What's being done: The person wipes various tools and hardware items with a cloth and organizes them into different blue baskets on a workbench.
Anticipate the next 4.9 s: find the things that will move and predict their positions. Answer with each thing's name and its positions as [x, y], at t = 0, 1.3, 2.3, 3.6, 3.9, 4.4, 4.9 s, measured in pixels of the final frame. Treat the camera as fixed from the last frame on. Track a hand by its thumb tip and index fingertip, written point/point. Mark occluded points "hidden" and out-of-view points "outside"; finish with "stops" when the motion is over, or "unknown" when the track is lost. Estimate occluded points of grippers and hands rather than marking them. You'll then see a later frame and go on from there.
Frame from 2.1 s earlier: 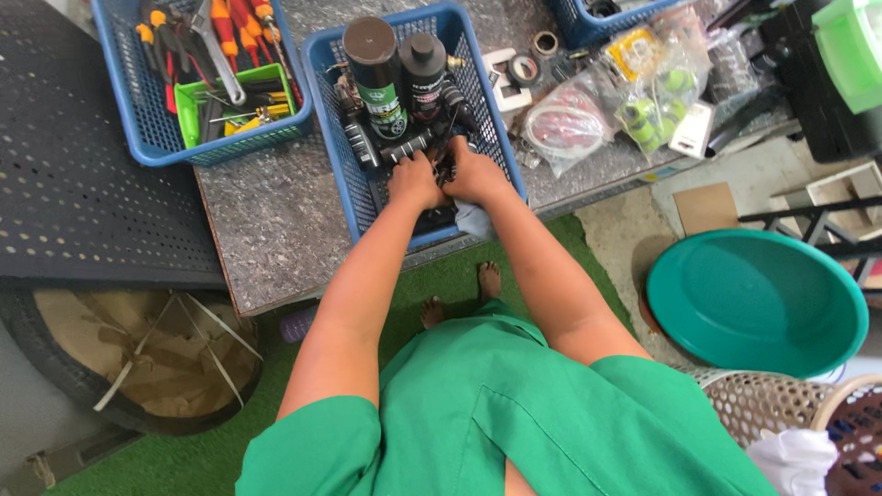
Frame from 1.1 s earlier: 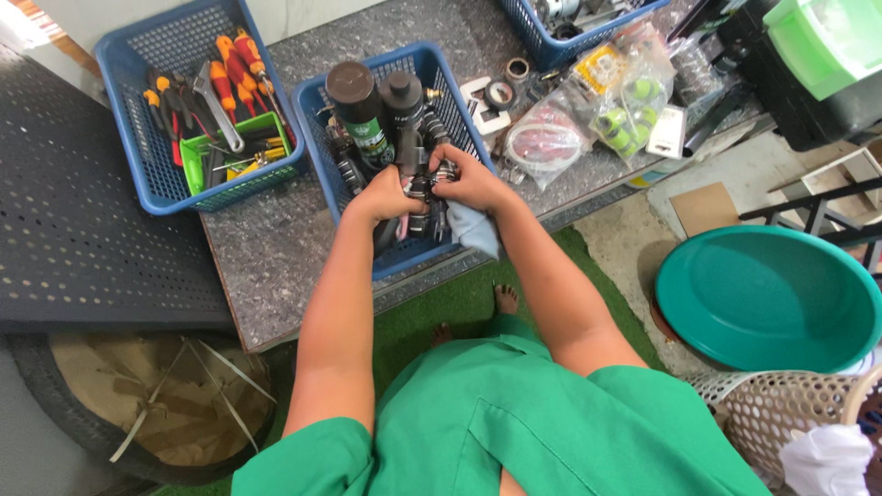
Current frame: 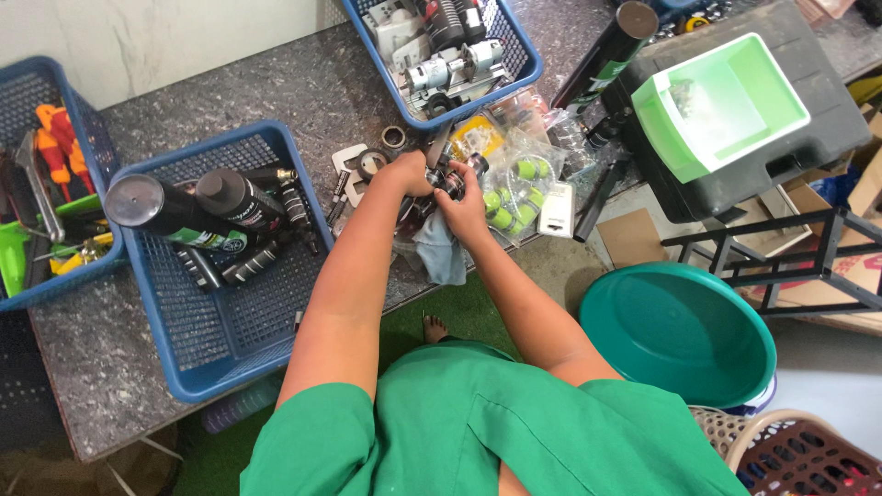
light blue cloth: [440, 251] [399, 250] [290, 278] [491, 278] [438, 276] [355, 259] [369, 284]
black spray can with green label: [176, 220] [176, 220] [174, 190] [488, 200] [474, 209] stops
black bottle with red and white label: [241, 201] [241, 201] [278, 191] [527, 212] [513, 221] stops
bunch of black and silver cylindrical parts: [265, 248] [265, 248] [265, 248] [265, 248] [265, 248] [286, 292] [288, 308]
black handle with brass tip: [270, 176] [270, 176] [270, 176] [270, 176] [270, 176] [270, 176] [266, 224]
left hand: [433, 194]/[420, 171] [376, 182]/[382, 161] [232, 212]/[156, 157] [492, 232]/[475, 171] [442, 223]/[425, 178] [292, 259]/[313, 243] [302, 322]/[313, 262]
right hand: [437, 191]/[451, 162] [379, 181]/[382, 170] [261, 219]/[281, 168] [499, 228]/[557, 196] [466, 231]/[478, 212] [306, 213]/[291, 175] [318, 252]/[328, 236]

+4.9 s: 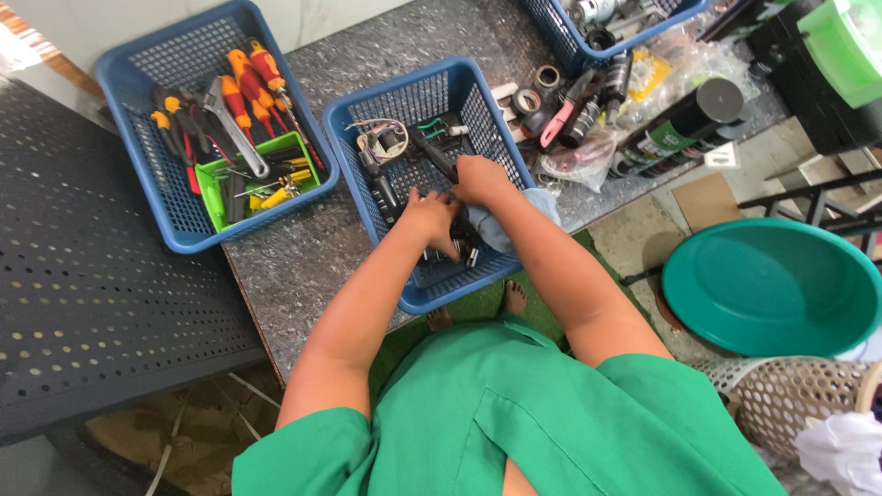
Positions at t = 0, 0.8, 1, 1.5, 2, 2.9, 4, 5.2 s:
light blue cloth: [507, 220] [545, 197] [547, 207] [604, 271] [572, 255] [496, 169] [486, 218] [378, 351]
bunch of black and silver cylindrical parts: [452, 237] [514, 142] [558, 153] [581, 175] [580, 183] stops
black handle with brass tip: [434, 154] [616, 104] [627, 118] stops
metal component with looped wires: [382, 141] [382, 141] [382, 141] [382, 141] [382, 141] [369, 132] [388, 131] [291, 342]
black plate with green clips: [437, 132] [437, 132] [437, 132] [437, 132] [437, 132] [402, 139] [436, 157] [317, 304]
left hand: [451, 256]/[455, 199] [529, 165]/[512, 109] [575, 177]/[559, 118] [608, 198]/[578, 156] [597, 201]/[579, 157] [380, 149]/[355, 111] [382, 142]/[387, 133] [273, 331]/[271, 327]
right hand: [458, 191]/[465, 176] [573, 131]/[582, 122] [571, 139]/[585, 121] [581, 222]/[583, 198] [577, 197]/[594, 185] [422, 144]/[404, 113] [438, 166]/[460, 151] [324, 306]/[337, 286]

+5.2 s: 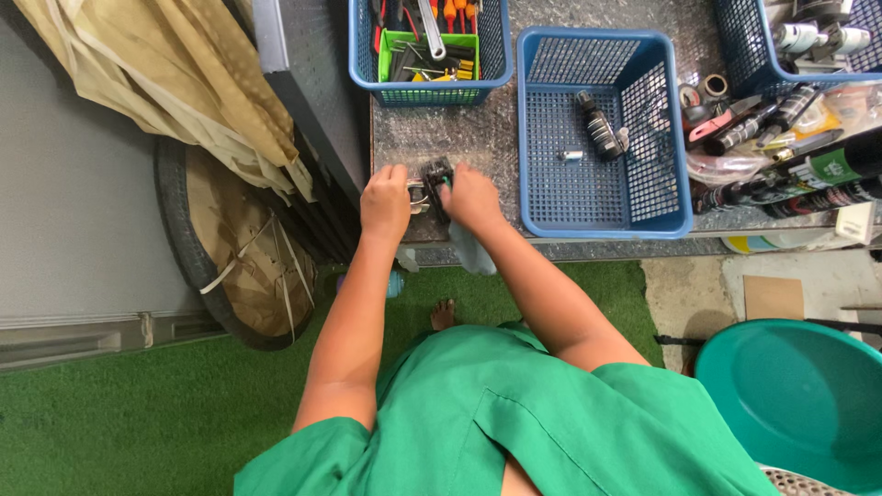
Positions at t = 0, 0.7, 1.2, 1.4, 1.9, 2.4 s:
light blue cloth: [470, 249] [533, 218] [603, 190] [600, 188] [572, 181] [526, 210]
metal component with looped wires: [413, 197] [416, 177] stops
black cylindrical tool with metal tip: [599, 130] [599, 130] [585, 105] [580, 106] [545, 84] [461, 134]
small silver metal piece: [571, 156] [571, 156] [529, 136] [512, 128] [469, 108] [439, 145]
left hand: [400, 182]/[403, 176] [509, 153]/[514, 137] [558, 144]/[559, 136] [557, 140]/[555, 139] [459, 123]/[453, 115] [423, 172]/[420, 158]
right hand: [443, 187]/[461, 175] [520, 145]/[525, 131] [579, 137]/[595, 120] [575, 141]/[589, 130] [536, 125]/[553, 110] [460, 168]/[475, 160]

